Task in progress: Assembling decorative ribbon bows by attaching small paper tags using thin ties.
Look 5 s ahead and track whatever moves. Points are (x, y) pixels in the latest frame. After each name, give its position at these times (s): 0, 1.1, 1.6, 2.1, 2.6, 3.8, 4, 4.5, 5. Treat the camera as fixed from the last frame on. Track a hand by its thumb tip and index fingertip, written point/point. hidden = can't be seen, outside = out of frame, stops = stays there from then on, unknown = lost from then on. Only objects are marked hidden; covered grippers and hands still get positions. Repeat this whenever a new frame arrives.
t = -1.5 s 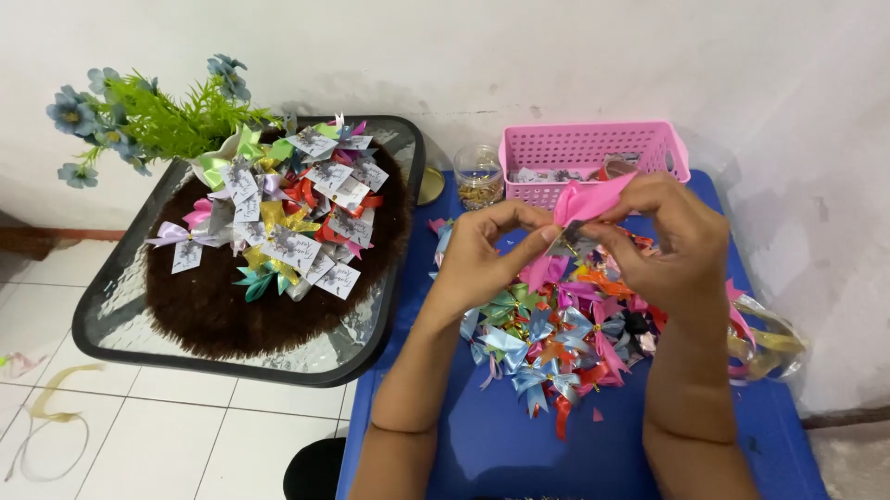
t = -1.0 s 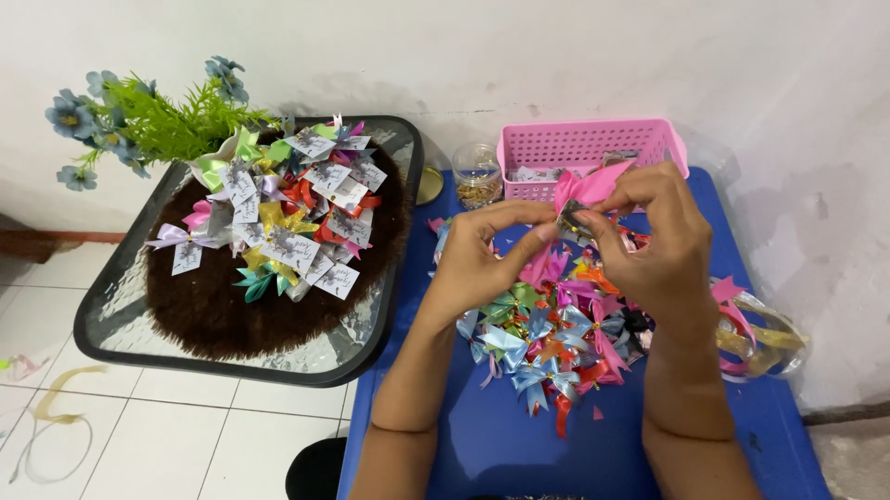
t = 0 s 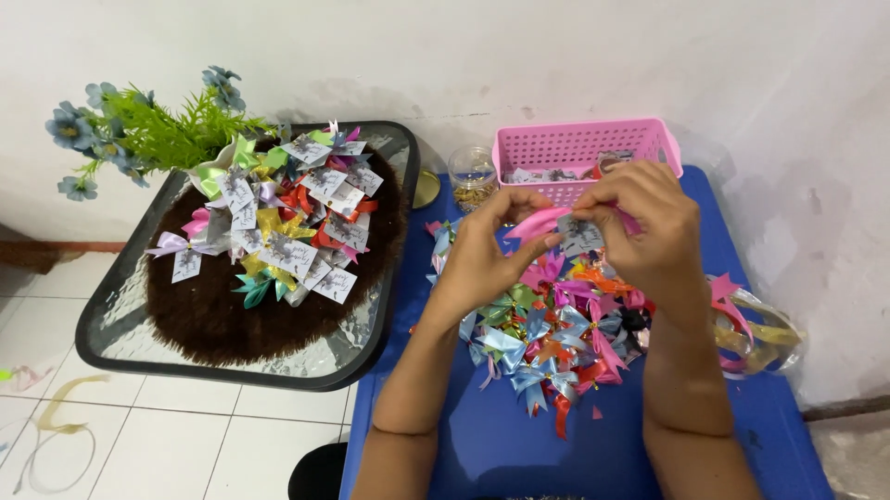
pink ribbon bow: (559, 221) (556, 210) (541, 194) (556, 210) (556, 216) (563, 189) (571, 181) (358, 140) (283, 157)
printed paper tag: (580, 235) (579, 229) (561, 227) (571, 236) (575, 231) (574, 210) (563, 208) (346, 174) (279, 183)
left hand: (560, 240)/(549, 201) (563, 219)/(554, 197) (548, 193)/(541, 189) (565, 219)/(544, 218) (565, 217)/(551, 218) (555, 199)/(544, 190) (545, 190)/(494, 136) (501, 192)/(486, 173) (495, 189)/(486, 175)
right hand: (570, 204)/(580, 213) (571, 187)/(577, 199) (557, 191)/(560, 202) (569, 195)/(572, 201) (570, 199)/(568, 201) (581, 193)/(585, 159) (575, 188)/(577, 153) (349, 154)/(359, 142) (328, 163)/(327, 160)

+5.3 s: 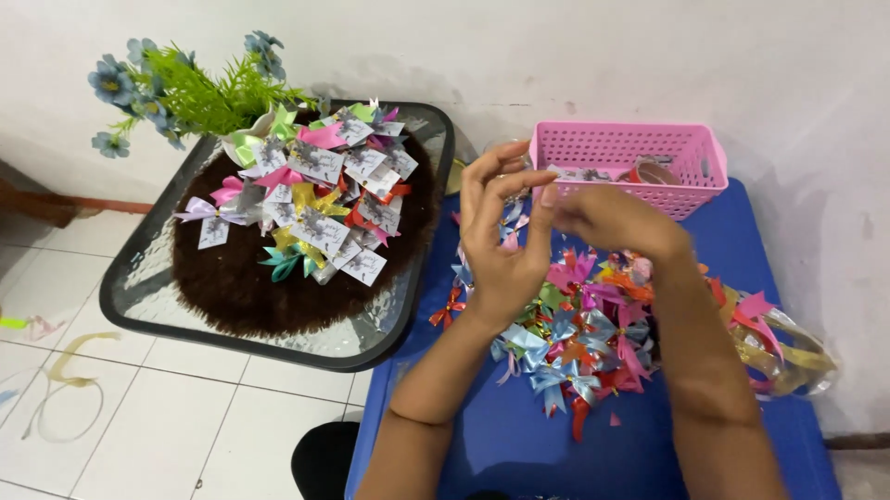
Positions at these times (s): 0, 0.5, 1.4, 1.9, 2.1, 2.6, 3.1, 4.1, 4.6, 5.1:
magenta satin bow: (573, 268) (573, 268) (642, 225) (628, 212) (671, 263) (658, 261) (669, 256) (624, 227) (660, 235) (660, 224)
left hand: (552, 188)/(551, 174) (572, 188)/(576, 177) (635, 247)/(636, 235) (622, 231)/(624, 215) (654, 271)/(662, 260) (662, 272)/(678, 286) (658, 272)/(660, 255) (616, 240)/(608, 223) (669, 258)/(600, 164) (657, 242)/(661, 233)
right hand: (561, 233)/(561, 233) (594, 261)/(582, 259) (713, 214)/(721, 189) (670, 234)/(721, 145) (730, 290)/(778, 233) (667, 281)/(678, 269) (678, 251)/(680, 262) (649, 249)/(667, 253) (661, 250)/(695, 243) (681, 247)/(684, 239)

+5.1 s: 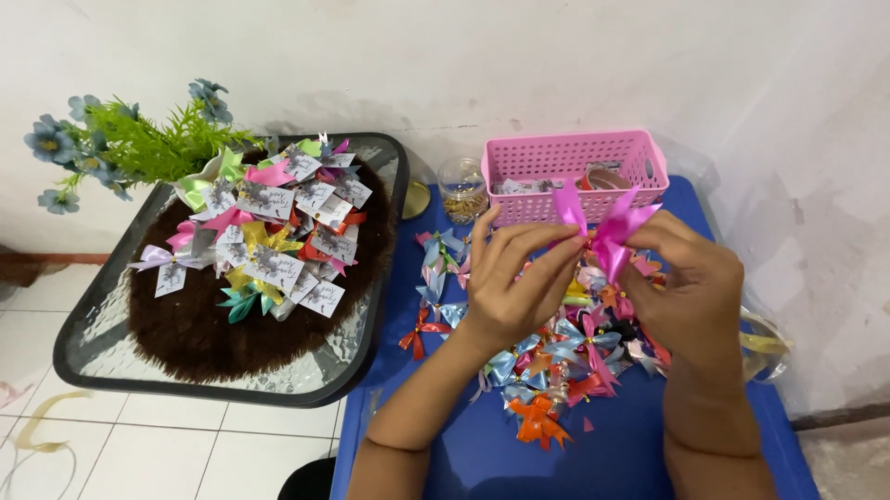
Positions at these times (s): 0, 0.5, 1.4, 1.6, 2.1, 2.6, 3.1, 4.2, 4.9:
magenta satin bow: (595, 229) (580, 232) (589, 247) (599, 229) (565, 229) (555, 225) (550, 219) (558, 230) (586, 220)
left hand: (584, 249)/(583, 240) (569, 247)/(566, 234) (575, 244)/(584, 241) (584, 289)/(595, 224) (570, 238)/(572, 239) (554, 229)/(556, 234) (550, 226)/(547, 225) (578, 244)/(574, 242) (592, 274)/(560, 188)
right hand: (611, 251)/(611, 243) (592, 240)/(636, 223) (590, 257)/(610, 180) (605, 236)/(618, 209) (574, 246)/(582, 234) (556, 242)/(565, 253) (552, 241)/(561, 244) (573, 235)/(580, 243) (613, 212)/(624, 232)

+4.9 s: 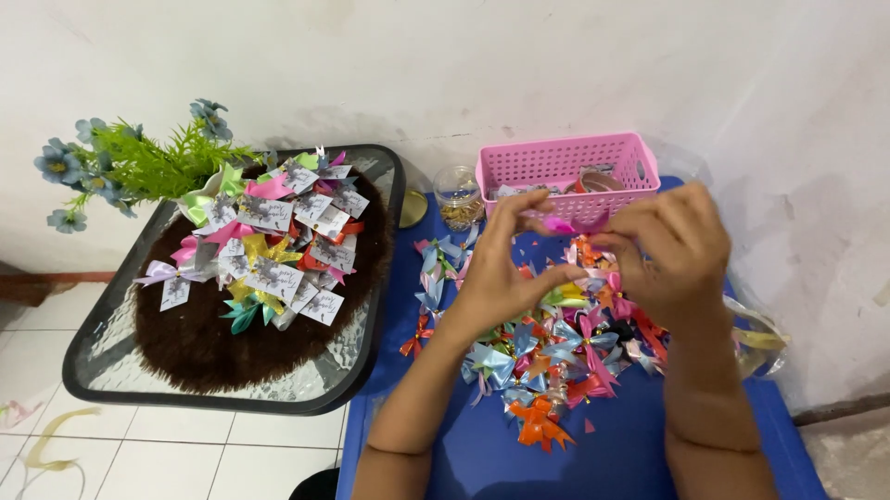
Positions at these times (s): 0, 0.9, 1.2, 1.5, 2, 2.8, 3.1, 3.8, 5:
magenta satin bow: (573, 224) (555, 219) (546, 220) (552, 219) (517, 206) (505, 202) (487, 197) (499, 207) (534, 215)
printed paper tag: hidden hidden hidden hidden hidden (535, 148) (562, 200) (541, 230) (536, 225)
left hand: (581, 276)/(547, 194) (548, 231)/(540, 212) (536, 220)/(533, 212) (543, 221)/(536, 214) (510, 210)/(503, 202) (495, 211)/(491, 203) (478, 206)/(473, 199) (485, 216)/(485, 206) (527, 236)/(527, 227)
right hand: (599, 215)/(610, 234) (555, 242)/(604, 160) (542, 240)/(586, 167) (551, 236)/(578, 159) (527, 174)/(520, 178) (527, 156)/(531, 157) (571, 194)/(570, 164) (545, 233)/(565, 208) (545, 212)/(547, 220)

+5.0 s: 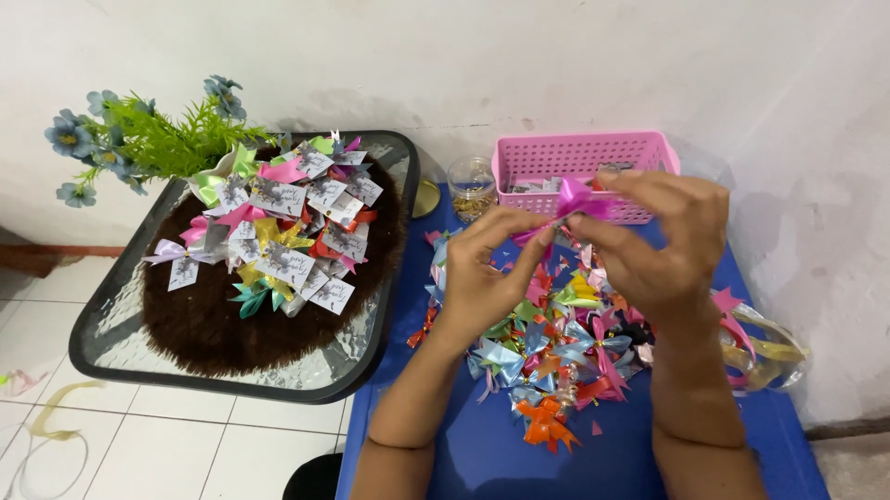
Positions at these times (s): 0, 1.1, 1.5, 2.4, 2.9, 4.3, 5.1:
magenta satin bow: (563, 212) (563, 230) (547, 190) (245, 151) (243, 170) stops
printed paper tag: (563, 222) (571, 249) (556, 209) (257, 158) (264, 166) stops
bunch of gold and pink ribbon strips: (756, 344) (756, 344) (756, 344) (756, 344) (756, 344) (756, 344) (699, 305)
left hand: (552, 234)/(553, 224) (560, 241)/(558, 236) (534, 208)/(532, 202) (509, 217)/(498, 192) (506, 214)/(497, 187) (521, 208)/(517, 188) (524, 210)/(523, 192)
right hand: (573, 210)/(575, 218) (588, 215)/(578, 220) (563, 218)/(589, 138) (300, 162)/(269, 151) (368, 155)/(312, 125) (672, 260)/(677, 235) (726, 258)/(700, 249)

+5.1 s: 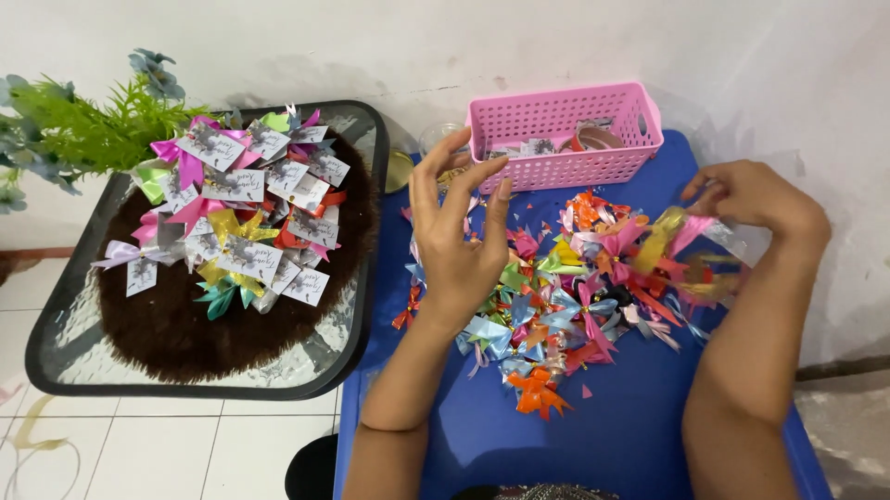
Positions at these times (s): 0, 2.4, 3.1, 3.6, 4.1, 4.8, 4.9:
sheer white ribbon strip: (723, 239) hidden hidden (622, 188) (517, 176) (551, 132) (559, 125)
bunch of gold and pink ribbon strips: (688, 264) (629, 264) stops
left hand: (504, 181)/(502, 160) (507, 159)/(526, 180) (628, 167)/(648, 172) (586, 231)/(579, 174) (492, 161)/(515, 172) (522, 176)/(527, 161) (524, 177)/(531, 165)

